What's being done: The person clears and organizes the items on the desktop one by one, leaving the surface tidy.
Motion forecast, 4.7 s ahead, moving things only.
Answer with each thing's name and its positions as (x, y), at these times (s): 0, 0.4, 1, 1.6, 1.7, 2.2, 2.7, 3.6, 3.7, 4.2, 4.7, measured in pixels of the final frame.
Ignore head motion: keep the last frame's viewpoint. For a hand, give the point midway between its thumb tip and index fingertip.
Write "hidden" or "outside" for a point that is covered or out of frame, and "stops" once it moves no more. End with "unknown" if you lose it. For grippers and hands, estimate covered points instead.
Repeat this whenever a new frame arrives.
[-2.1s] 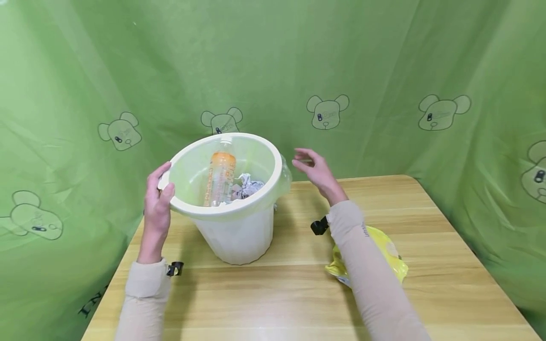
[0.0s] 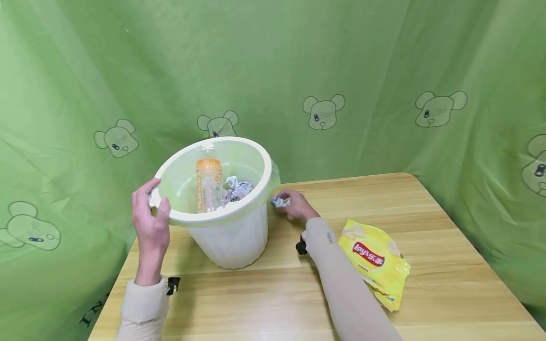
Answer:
crumpled white and blue paper ball: (281, 202) (288, 190) (296, 156) (299, 134) (297, 134) (292, 138) (286, 145) (269, 156) (268, 157) (264, 160) (257, 189)
left hand: (179, 188) (180, 186) (192, 182) (199, 181) stops
right hand: (290, 203) (297, 189) (307, 156) (311, 136) (309, 137) (304, 142) (298, 148) (280, 160) (279, 161) (275, 163) (275, 162)

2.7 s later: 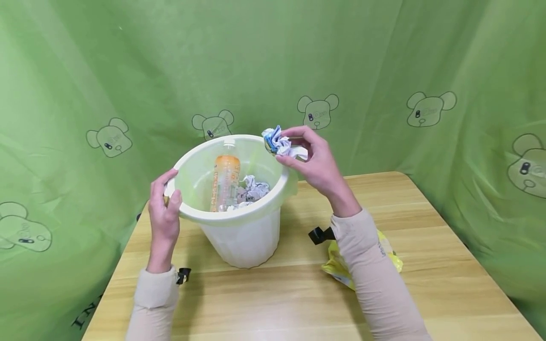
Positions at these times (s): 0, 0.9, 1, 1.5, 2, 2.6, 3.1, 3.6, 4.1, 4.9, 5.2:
crumpled white and blue paper ball: (282, 144) (264, 155) (264, 156) (259, 160) (253, 188) stops
yellow Lay's chip bag: (343, 263) (343, 263) (343, 263) (343, 263) (343, 263) (343, 263) (343, 263) (343, 263) (343, 263) (362, 262) (360, 262)
right hand: (293, 147) (275, 159) (274, 160) (270, 162) (270, 162) (271, 161) (296, 154) (347, 168) (379, 199) (383, 233) (385, 233)

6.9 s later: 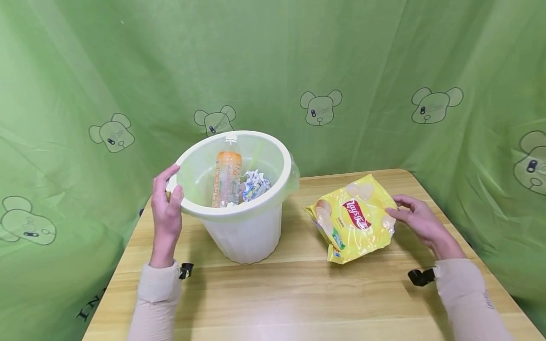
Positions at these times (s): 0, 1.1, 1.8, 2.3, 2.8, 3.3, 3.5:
yellow Lay's chip bag: (353, 219) (364, 187) (370, 163) (357, 123) (316, 102) (318, 120) (350, 122)
left hand: (195, 177) (195, 177) (195, 176) (195, 176) (196, 176) (235, 156) (241, 148)
right hand: (396, 205) (413, 181) (426, 159) (419, 117) (385, 77) (390, 76) (392, 77)

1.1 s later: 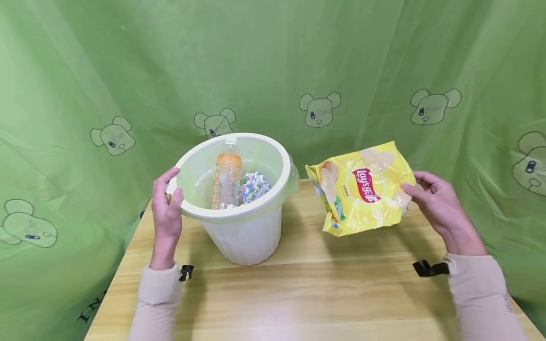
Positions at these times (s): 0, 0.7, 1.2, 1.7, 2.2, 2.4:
yellow Lay's chip bag: (362, 189) (367, 165) (353, 125) (317, 102) (314, 108) (317, 110)
left hand: (195, 179) (195, 178) (195, 178) (196, 178) (234, 158) (240, 150)
right hand: (412, 182) (424, 160) (416, 118) (382, 80) (387, 79) (389, 79)

